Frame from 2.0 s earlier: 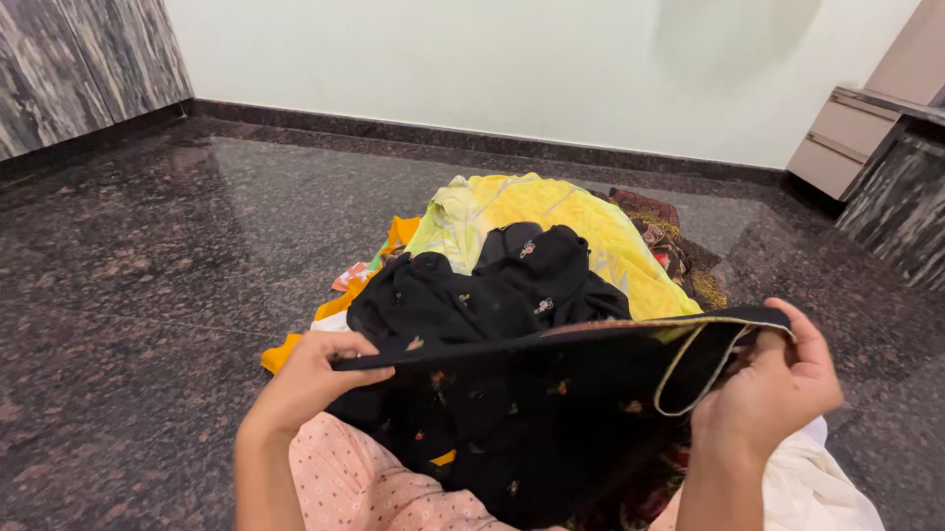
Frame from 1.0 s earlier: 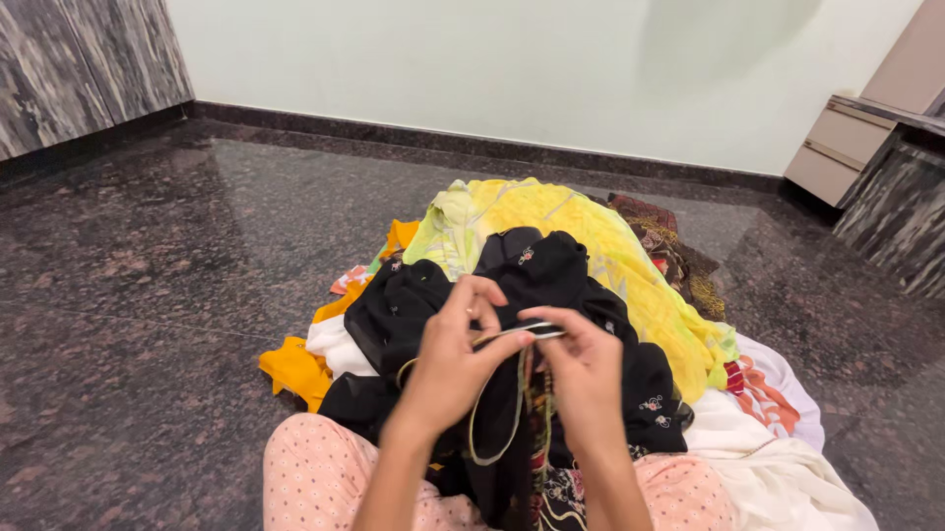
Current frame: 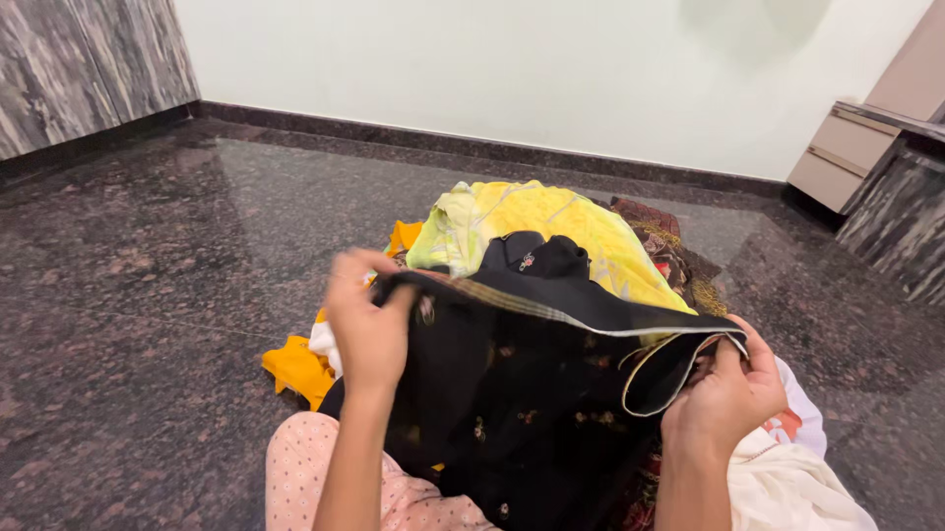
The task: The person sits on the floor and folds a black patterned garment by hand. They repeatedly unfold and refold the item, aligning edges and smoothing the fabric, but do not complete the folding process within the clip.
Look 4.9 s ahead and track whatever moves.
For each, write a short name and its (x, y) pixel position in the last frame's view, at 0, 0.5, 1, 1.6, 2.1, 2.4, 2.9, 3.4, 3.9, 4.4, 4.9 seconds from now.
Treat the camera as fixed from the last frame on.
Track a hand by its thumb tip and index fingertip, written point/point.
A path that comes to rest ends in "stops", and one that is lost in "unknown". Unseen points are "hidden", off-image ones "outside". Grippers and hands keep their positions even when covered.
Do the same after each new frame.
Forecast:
left hand: (406, 282)/(393, 278) (409, 307)/(427, 304) (512, 340)/(513, 340) (437, 337)/(419, 338) (438, 337)/(399, 313) (391, 303)/(385, 293) (436, 312)/(436, 316) (517, 348)/(510, 338) (531, 363)/(529, 337) (510, 356)/(495, 338) (513, 354)/(494, 358)
right hand: (728, 328)/(732, 318) (682, 331)/(684, 314) (532, 347)/(533, 312) (659, 321)/(659, 304) (701, 322)/(707, 306) (693, 322)/(699, 306) (671, 322)/(673, 306) (528, 353)/(514, 342) (588, 339)/(576, 326) (605, 334)/(592, 317) (609, 337)/(595, 318)

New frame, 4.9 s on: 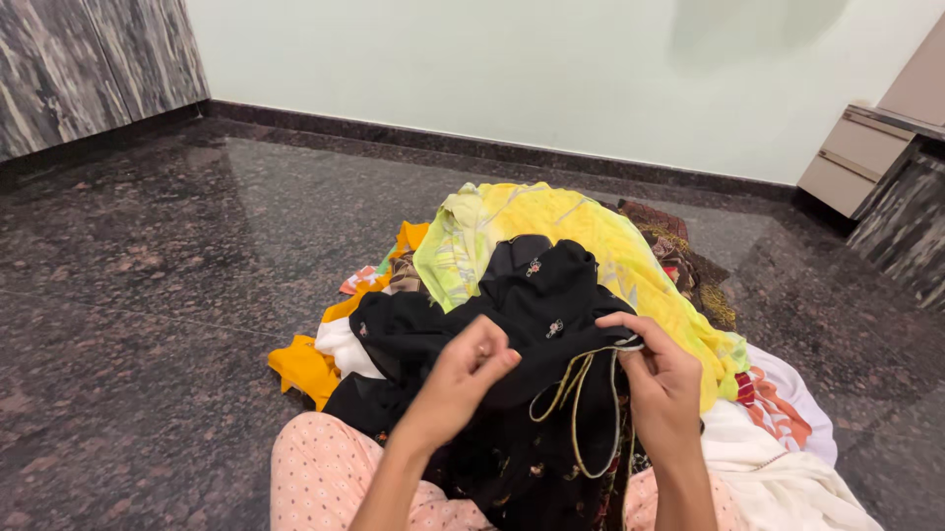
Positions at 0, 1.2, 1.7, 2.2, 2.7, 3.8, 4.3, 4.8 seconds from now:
black floral sari with gold trim: (517, 389) (518, 391) (491, 366) (516, 391) (518, 398) (510, 387) stops
left hand: (520, 357)/(501, 360) (346, 308)/(346, 299) (348, 216)/(375, 179) (523, 278)/(509, 282) (559, 330)/(543, 311) (435, 281)/(424, 288) (514, 326)/(509, 321) (406, 310)/(412, 295)
right hand: (617, 341)/(603, 322) (686, 322)/(688, 304) (732, 347)/(744, 325) (604, 338)/(597, 335) (582, 331)/(576, 317) (606, 315)/(622, 324) (519, 359)/(511, 323) (558, 338)/(551, 324)

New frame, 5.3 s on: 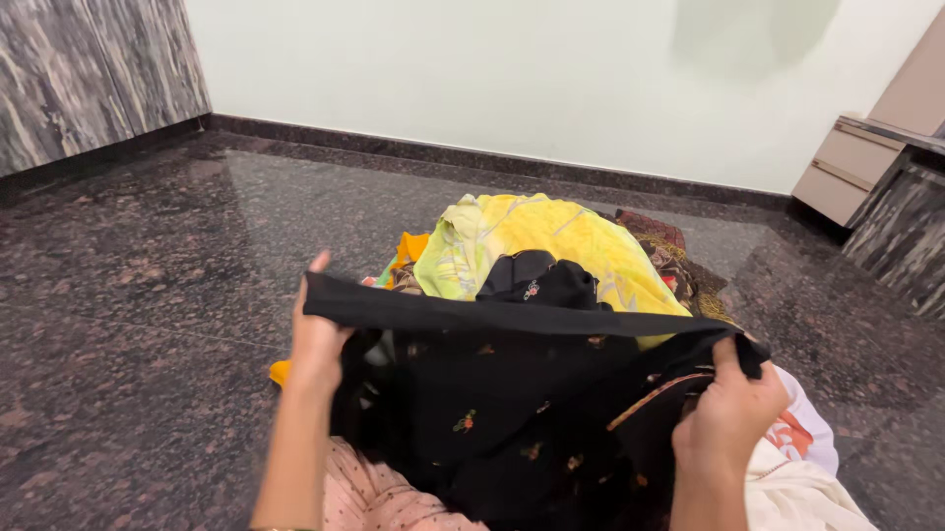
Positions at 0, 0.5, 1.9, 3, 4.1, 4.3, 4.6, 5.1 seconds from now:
left hand: (328, 273)/(327, 250) (494, 300)/(489, 291) (530, 333)/(526, 326) (524, 342)/(518, 337) (409, 268)/(411, 256) (452, 292)/(457, 271) (551, 304)/(527, 315) (515, 338)/(505, 328)
right hand: (725, 333)/(721, 335) (550, 350)/(573, 364) (540, 348)/(556, 313) (568, 329)/(566, 326) (696, 330)/(700, 332) (602, 327)/(627, 326) (521, 349)/(528, 322) (578, 327)/(578, 322)

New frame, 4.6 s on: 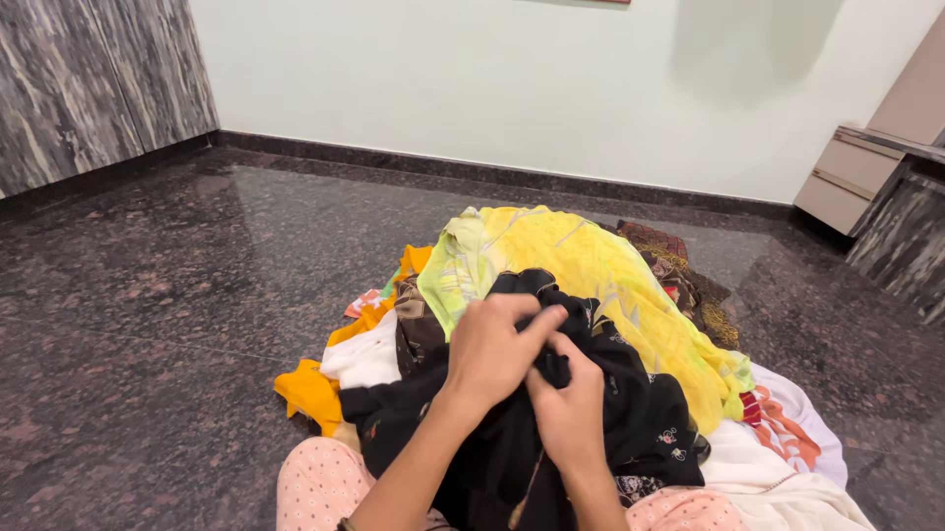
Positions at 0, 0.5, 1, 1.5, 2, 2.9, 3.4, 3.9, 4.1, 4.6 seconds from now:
black floral sari with gold trim: (509, 420) (513, 415) (528, 408) (519, 422) (530, 419) (532, 418) (503, 383) (519, 416) (518, 423) (549, 357)
left hand: (553, 317)/(530, 329) (518, 352)/(508, 342) (426, 297)/(426, 292) (557, 354)/(557, 339) (418, 324)/(407, 321) (464, 340)/(459, 327) (369, 231)/(376, 232) (473, 300)/(475, 304) (544, 339)/(542, 337) (440, 258)/(435, 254)
right hand: (524, 362)/(531, 335) (580, 340)/(581, 335) (702, 335)/(690, 340) (550, 353)/(549, 342) (703, 339)/(702, 341) (627, 346)/(626, 338) (598, 341)/(598, 347) (634, 339)/(653, 335) (553, 366)/(567, 335) (622, 197)/(641, 220)

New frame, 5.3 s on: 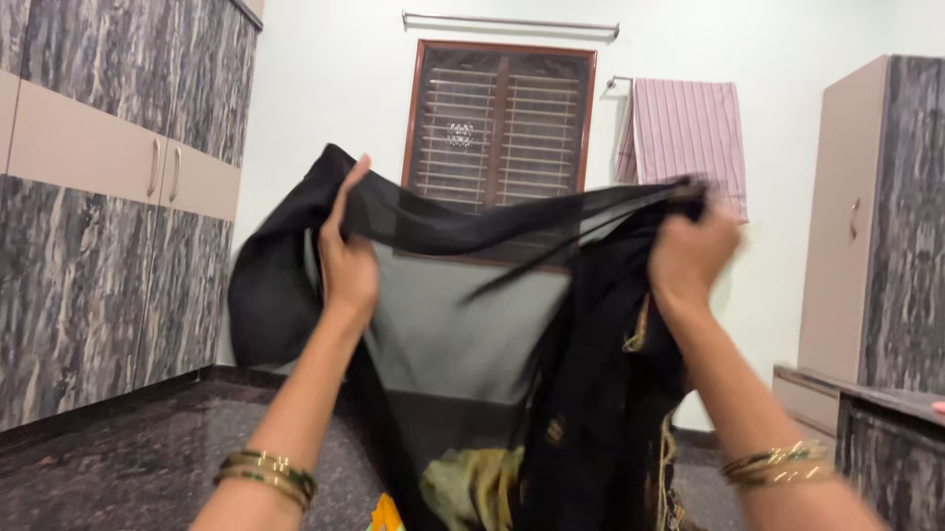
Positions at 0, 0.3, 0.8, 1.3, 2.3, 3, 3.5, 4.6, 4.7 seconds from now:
black floral sari with gold trim: (546, 347) (539, 277) (544, 230) (472, 290) outside outside outside outside outside
left hand: (365, 213)/(369, 175) (366, 143)/(376, 50) (374, 82)/(405, 28) (321, 166)/(343, 142) outside/(524, 527) (368, 474)/(380, 463) (437, 448)/(443, 449) outside/(482, 526) (459, 527)/(478, 524)
right hand: (645, 228)/(640, 218) (675, 52)/(677, 64) outside (578, 119)/(564, 115) outside/(519, 529) (620, 530)/outside (671, 477)/(676, 491) outside outside

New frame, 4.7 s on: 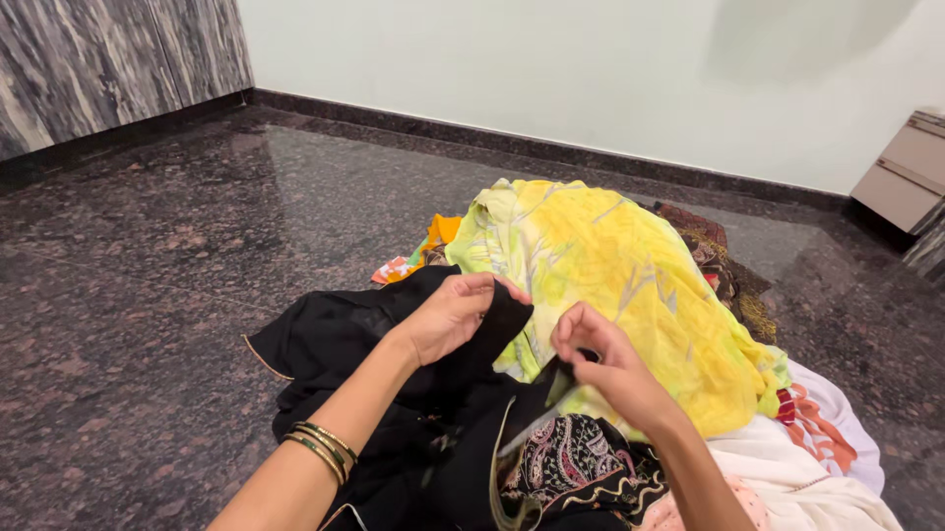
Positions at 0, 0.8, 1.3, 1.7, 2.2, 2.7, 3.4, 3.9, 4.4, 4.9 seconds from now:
black floral sari with gold trim: (436, 428) (435, 430) (435, 430) (431, 430) (413, 460) (403, 451) (567, 377) (645, 385) (581, 339) (583, 337)
left hand: (498, 295)/(518, 294) (526, 310)/(535, 306) (539, 330)/(544, 323) (511, 299)/(518, 294) (435, 256)/(442, 252) (377, 254)/(379, 250) (483, 195)/(483, 189) (589, 213)/(591, 209) (486, 77)/(483, 66) (371, 152)/(371, 143)
right hand: (575, 378)/(568, 345) (565, 324)/(555, 313) (548, 334)/(555, 317) (485, 462)/(502, 414) outside outside/(468, 515) (596, 382)/(594, 364) (539, 252)/(556, 258) (587, 333)/(591, 328) (929, 255)/(941, 256)

